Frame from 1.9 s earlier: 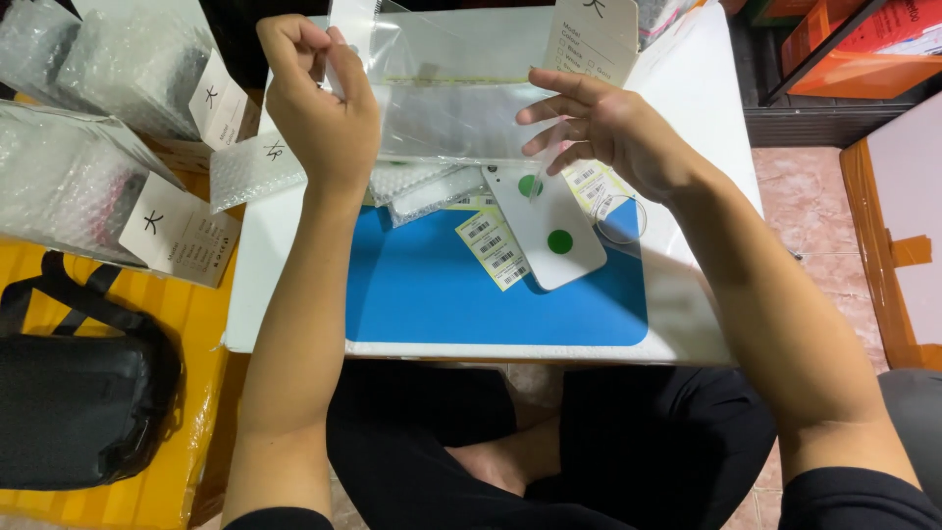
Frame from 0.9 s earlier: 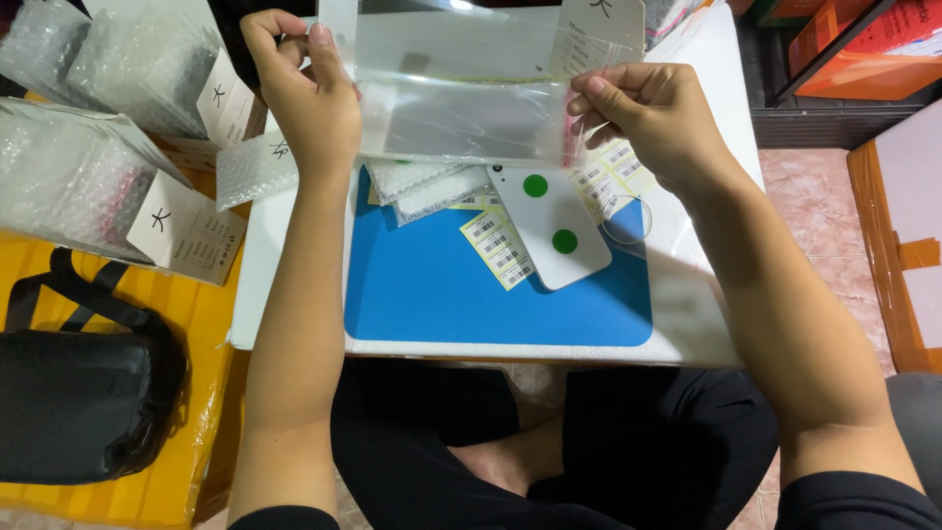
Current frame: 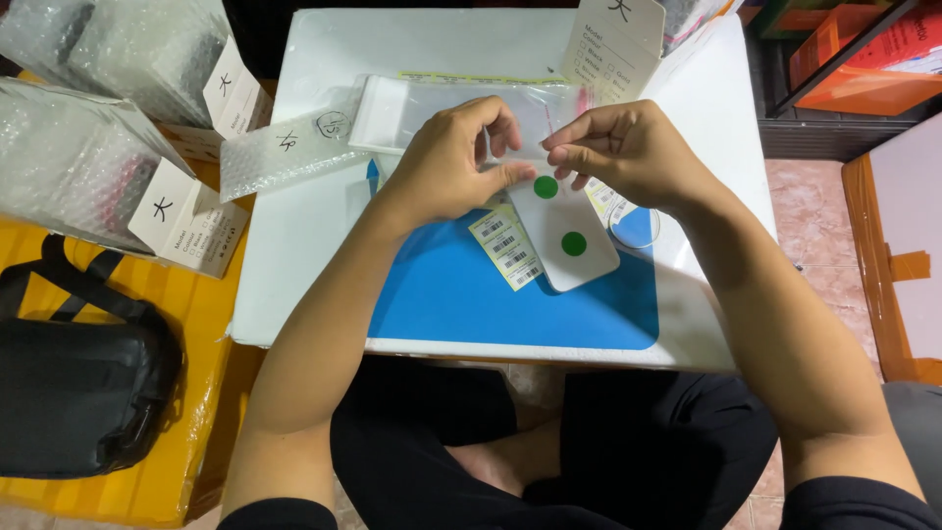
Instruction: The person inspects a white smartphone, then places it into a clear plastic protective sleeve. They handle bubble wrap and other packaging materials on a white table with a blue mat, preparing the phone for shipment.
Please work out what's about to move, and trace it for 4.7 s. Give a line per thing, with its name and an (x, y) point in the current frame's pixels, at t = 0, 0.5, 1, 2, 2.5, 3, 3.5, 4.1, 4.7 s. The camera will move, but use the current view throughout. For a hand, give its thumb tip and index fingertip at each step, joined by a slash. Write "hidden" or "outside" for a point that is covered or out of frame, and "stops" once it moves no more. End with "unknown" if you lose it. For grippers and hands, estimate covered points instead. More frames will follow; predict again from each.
white smartphone housing: (561, 225) (561, 225) (561, 225) (561, 218) (570, 201) (689, 113) (766, 109) (725, 105) (672, 116)
clear plastic sleeve with white header: (493, 165) (484, 180) (472, 156) (442, 161) (434, 151) (396, 162) (318, 154) (500, 264) (495, 255)
bubble wrap pouch: (291, 152) (291, 152) (291, 152) (291, 152) (291, 152) (291, 152) (291, 152) (291, 152) (304, 124)
left hand: (538, 177)/(513, 151) (528, 129)/(531, 150) (487, 85)/(469, 110) (471, 113)/(450, 68) (450, 76)/(440, 65) (362, 32)/(379, 42) (290, 28)/(322, 69) (558, 222)/(559, 192) (282, 168)/(292, 124)
right hand: (549, 161)/(549, 154) (560, 131)/(559, 154) (587, 98)/(577, 134) (549, 218)/(587, 187) (570, 187)/(561, 139) (714, 44)/(709, 49) (749, 54)/(735, 69) (755, 40)/(672, 65) (660, 74)/(647, 105)

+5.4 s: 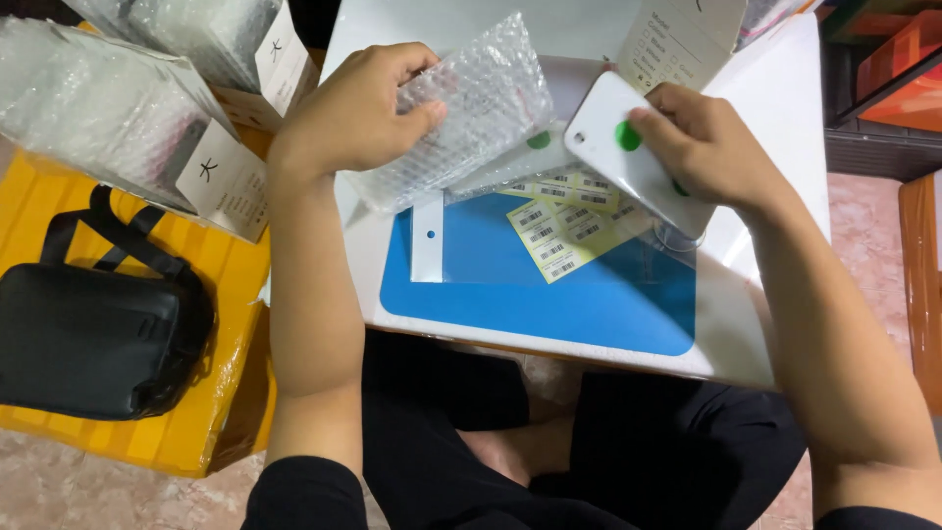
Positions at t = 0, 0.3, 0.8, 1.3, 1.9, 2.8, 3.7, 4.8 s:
white smartphone housing: (645, 155) (626, 172) (618, 180) stops
bubble wrap pouch: (456, 115) (470, 92) (549, 77) (534, 48) (534, 61) (509, 201) (532, 70) (520, 99)
small zip bag of parts: hidden hidden hidden hidden hidden hidden (585, 127) (641, 125)
left hand: (443, 105)/(450, 98) (476, 80)/(456, 60) (515, 57)/(508, 0) (505, 40)/(490, 46) (549, 83)/(532, 47) (563, 93)/(549, 105) (463, 44)/(543, 33) (502, 38)/(494, 7)
right hand: (637, 114)/(638, 136) (610, 147)/(621, 132) (598, 159)/(630, 103) (565, 180)/(560, 145) (616, 119)/(653, 98) (579, 186)/(575, 123) (588, 146)/(605, 111) (629, 132)/(649, 121)

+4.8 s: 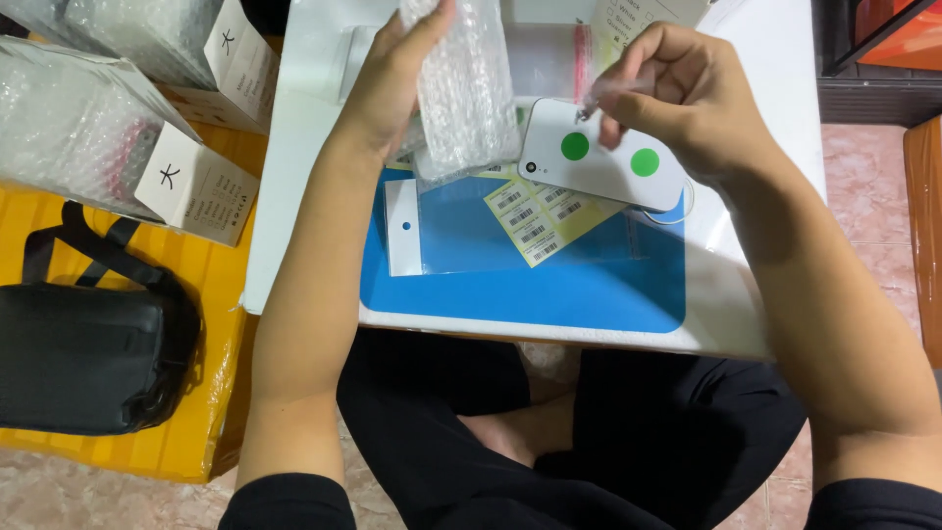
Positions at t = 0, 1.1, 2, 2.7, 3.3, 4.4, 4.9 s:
white smartphone housing: (603, 155) (607, 157) (570, 62) (536, 125) (528, 135) (526, 215) (554, 193)
bubble wrap pouch: (464, 81) (418, 71) stops
small zip bag of parts: (611, 96) (626, 66) (616, 199) (635, 198) (643, 179) (530, 203) (560, 202)
left hand: (452, 11)/outside (576, 202)/(589, 99) (476, 17)/(476, 85) (498, 44)/(459, 104) (499, 91)/(487, 100) (520, 98)/(536, 116) (497, 60)/(534, 106)
right hand: (600, 104)/(620, 90) (609, 86)/(635, 73) (626, 217)/(622, 210) (639, 183)/(626, 142) (640, 136)/(612, 116) (527, 189)/(517, 146) (559, 195)/(530, 128)

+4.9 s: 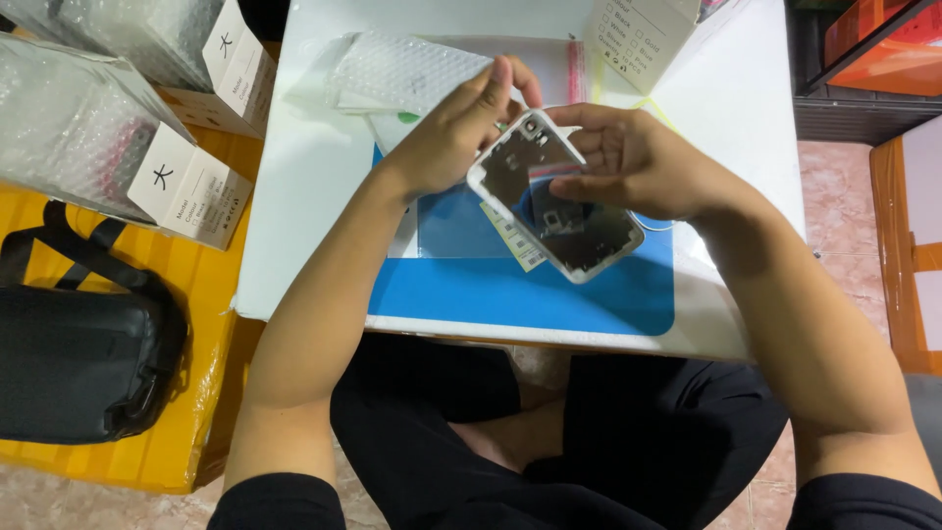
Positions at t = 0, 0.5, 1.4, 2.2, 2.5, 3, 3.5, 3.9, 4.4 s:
white smartphone housing: (555, 196) (679, 92) (696, 88) (696, 77) (688, 70) (708, 63) (717, 63) (712, 68) (692, 72)
clear plastic sleeve with white header: (471, 224) (471, 224) (538, 234) (527, 76) (471, 133) (473, 132) (478, 142) (455, 111) (453, 105)
small zip bag of parts: (558, 206) (675, 88) (692, 94) (691, 76) (685, 57) (712, 54) (721, 52) (714, 59) (694, 60)
left hand: (503, 67)/(535, 113) (577, 194)/(541, 169) (575, 270)/(577, 255) (486, 76)/(544, 29) (554, 173)/(562, 86) (530, 135)/(531, 138) (495, 110)/(523, 110) (404, 15)/outside (386, 9)/(386, 15)
right hand: (557, 199)/(528, 134) (696, 66)/(681, 47) (712, 70)/(705, 78) (717, 48)/(705, 57) (715, 35)/(709, 38) (752, 23)/(746, 15) (757, 24)/(749, 18) (757, 22)/(738, 13) (729, 24)/(722, 31)

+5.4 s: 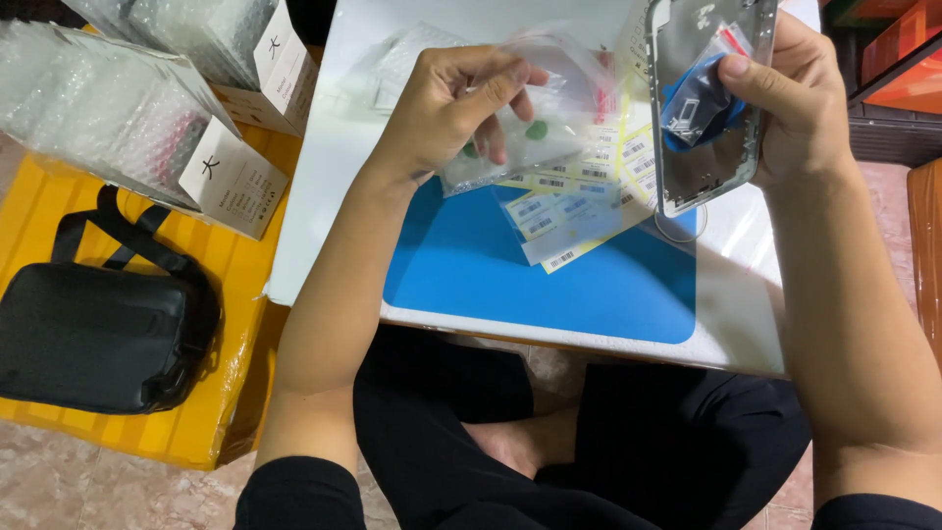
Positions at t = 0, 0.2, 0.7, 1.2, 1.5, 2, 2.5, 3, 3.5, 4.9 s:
white smartphone housing: (709, 100) (695, 113) (682, 130) (672, 132) (687, 142) (720, 96) (743, 91) (750, 89) (726, 99) (650, 189)
clear plastic sleeve with white header: (542, 155) (541, 199) (539, 191) (537, 210) (533, 222) (497, 146) (500, 107) (479, 62) (528, 91) (512, 34)
small zip bag of parts: (702, 88) (694, 104) (682, 141) (673, 139) (684, 157) (713, 88) (739, 80) (746, 74) (717, 93) (642, 182)
left hand: (524, 75)/(547, 83) (542, 97)/(547, 100) (544, 86)/(538, 88) (567, 119)/(548, 108) (558, 143)/(547, 123) (413, 44)/(398, 31) (476, 125)/(442, 111) (450, 45)/(435, 25) (503, 52)/(487, 53) (549, 65)/(531, 83)
right hand: (724, 64)/(712, 52) (710, 82)/(700, 64) (695, 122)/(672, 99) (689, 124)/(673, 102) (706, 139)/(695, 127) (744, 62)/(726, 44) (777, 51)/(770, 37) (788, 48)/(774, 32) (746, 68)/(728, 46) (640, 161)/(602, 69)

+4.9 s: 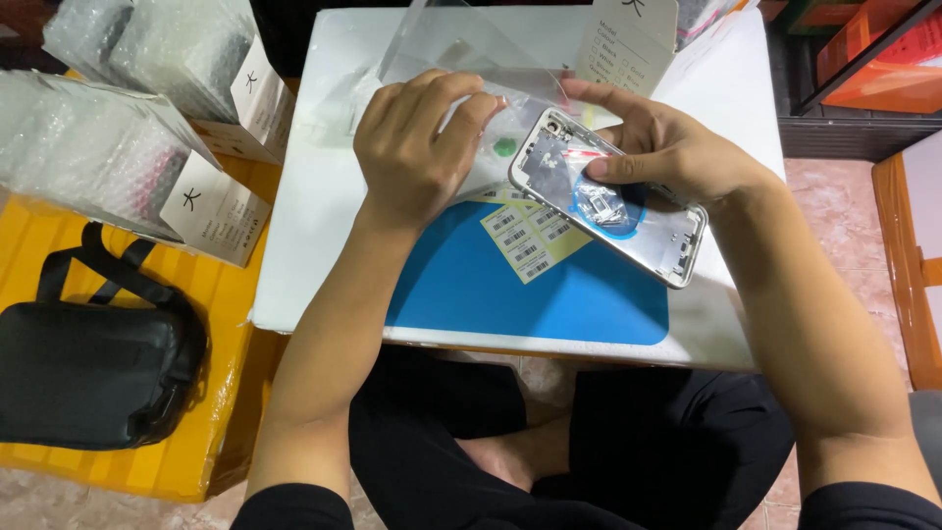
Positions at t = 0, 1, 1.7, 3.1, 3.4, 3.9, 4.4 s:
white smartphone housing: (608, 197) (597, 176) (603, 177) (629, 232) (621, 235) (616, 230) (626, 214)
clear plastic sleeve with white header: (464, 62) (495, 96) (505, 98) (495, 105) (494, 106) (486, 102) (515, 94)
small zip bag of parts: (601, 191) (587, 170) (597, 172) (619, 231) (614, 236) (607, 226) (611, 203)
left hand: (501, 89)/(485, 106) (508, 97)/(496, 104) (534, 126)/(525, 109) (542, 169)/(536, 169) (536, 158)/(530, 160) (532, 156)/(522, 172) (532, 161)/(530, 163)
right hand: (596, 172)/(556, 89) (582, 151)/(561, 122) (589, 152)/(578, 107) (611, 222)/(555, 82) (611, 230)/(547, 95) (597, 211)/(534, 119) (603, 180)/(552, 125)

